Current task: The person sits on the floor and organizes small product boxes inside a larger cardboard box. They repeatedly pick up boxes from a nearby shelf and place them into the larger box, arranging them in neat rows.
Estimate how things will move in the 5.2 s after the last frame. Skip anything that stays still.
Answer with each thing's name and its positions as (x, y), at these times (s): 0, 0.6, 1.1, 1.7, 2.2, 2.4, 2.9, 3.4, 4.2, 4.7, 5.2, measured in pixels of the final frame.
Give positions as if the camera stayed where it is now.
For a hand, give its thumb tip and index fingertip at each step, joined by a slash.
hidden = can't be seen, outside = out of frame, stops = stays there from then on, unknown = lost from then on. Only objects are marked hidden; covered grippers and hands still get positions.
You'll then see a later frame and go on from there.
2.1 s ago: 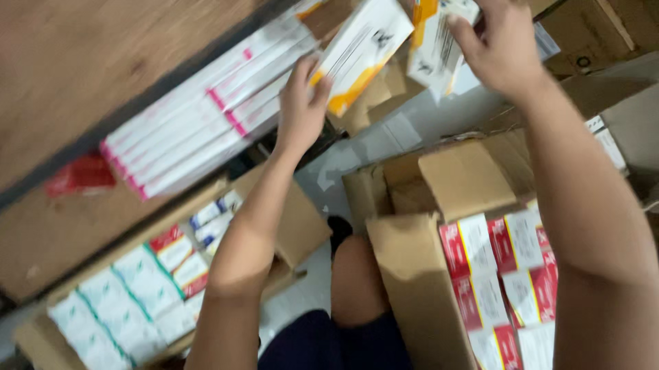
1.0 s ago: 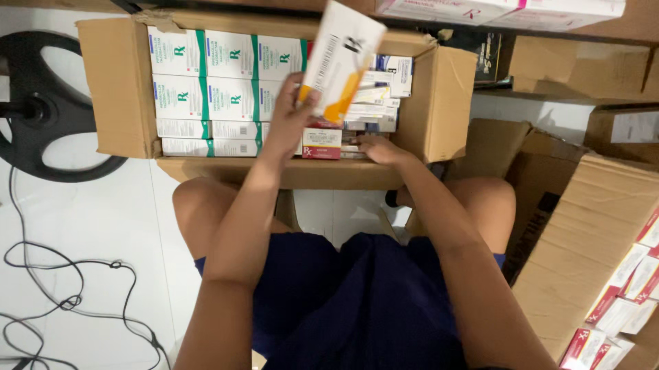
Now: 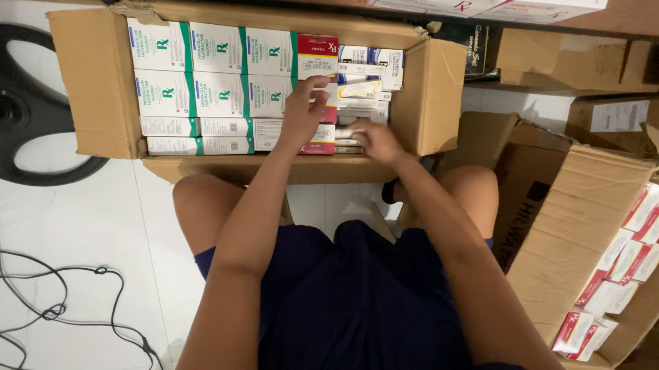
white and orange medicine box: hidden hidden hidden outside outside outside outside outside outside (637, 14) (636, 26)
white and orange medicine box: hidden hidden hidden hidden hidden hidden outside outside outside outside (315, 49)
left hand: (326, 96)/(326, 82) (332, 105)/(335, 92) (454, 96)/(459, 83) outside outside outside outside outside outside outside (294, 64)/(289, 58)
right hand: (355, 136)/(350, 129) (372, 122)/(367, 103) (553, 67)/(564, 38) outside (633, 31)/(627, 22) (641, 28)/(641, 8) (650, 20)/(658, 10) (640, 27)/(647, 23) (634, 28)/(637, 26) (626, 28)/(636, 32) (634, 74)/(643, 66)

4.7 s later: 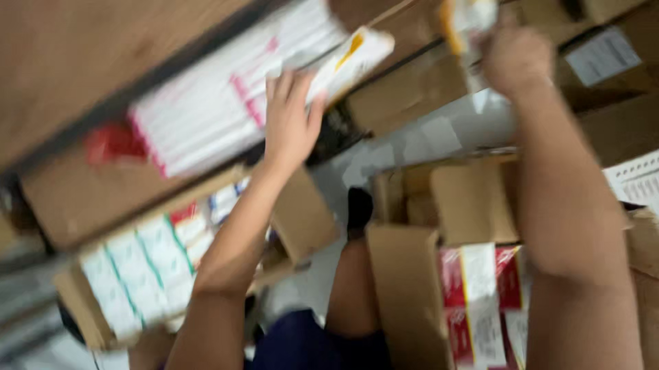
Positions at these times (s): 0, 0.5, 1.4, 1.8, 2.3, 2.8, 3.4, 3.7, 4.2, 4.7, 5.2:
white and orange medicine box: (468, 31) (421, 79) (249, 230) (277, 219) (270, 224) hidden hidden hidden hidden hidden hidden
white and orange medicine box: (348, 64) (164, 232) (132, 240) (133, 239) (144, 234) (215, 245) (271, 236) (268, 233) hidden hidden hidden
left hand: (318, 101)/(311, 77) (159, 245)/(165, 236) (143, 243)/(157, 230) (145, 242)/(158, 229) (155, 239)/(169, 226) (235, 251)/(239, 230) (274, 265)/(271, 238) (269, 266)/(263, 240) (257, 253)/(251, 230) (329, 217)/(323, 188) (414, 75)/(406, 51)
right hand: (481, 40)/(509, 29) (460, 119)/(474, 101) (259, 233)/(259, 223) (284, 204)/(290, 204) (279, 214)/(282, 207) (231, 234)/(239, 222) (316, 224)/(308, 219) (310, 221)/(306, 216) (259, 195)/(238, 186) (407, 120)/(406, 94) (479, 126)/(482, 104)

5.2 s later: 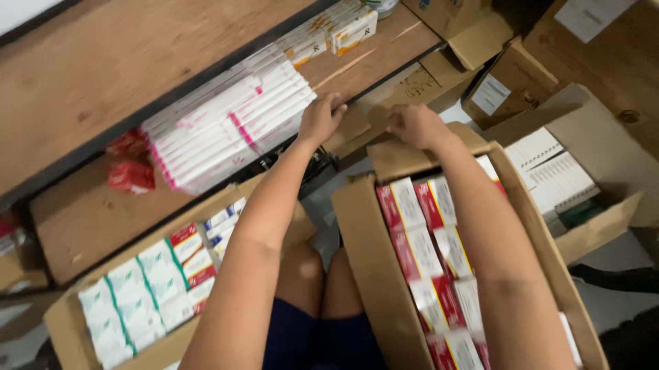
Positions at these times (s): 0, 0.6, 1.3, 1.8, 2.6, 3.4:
white and orange medicine box: (354, 32) (331, 67) (366, 103) (364, 90) (373, 101) (263, 179)
white and orange medicine box: hidden hidden (325, 49) (329, 67) (322, 76) (201, 268)
left hand: (344, 108)/(337, 96) (327, 89)/(320, 65) (350, 112)/(357, 108) (321, 83)/(316, 62) (307, 81)/(293, 74) (207, 260)/(202, 248)
right hand: (391, 129)/(389, 116) (362, 119)/(362, 110) (375, 116)/(384, 97) (371, 120)/(381, 115) (382, 124)/(394, 111) (286, 194)/(286, 187)

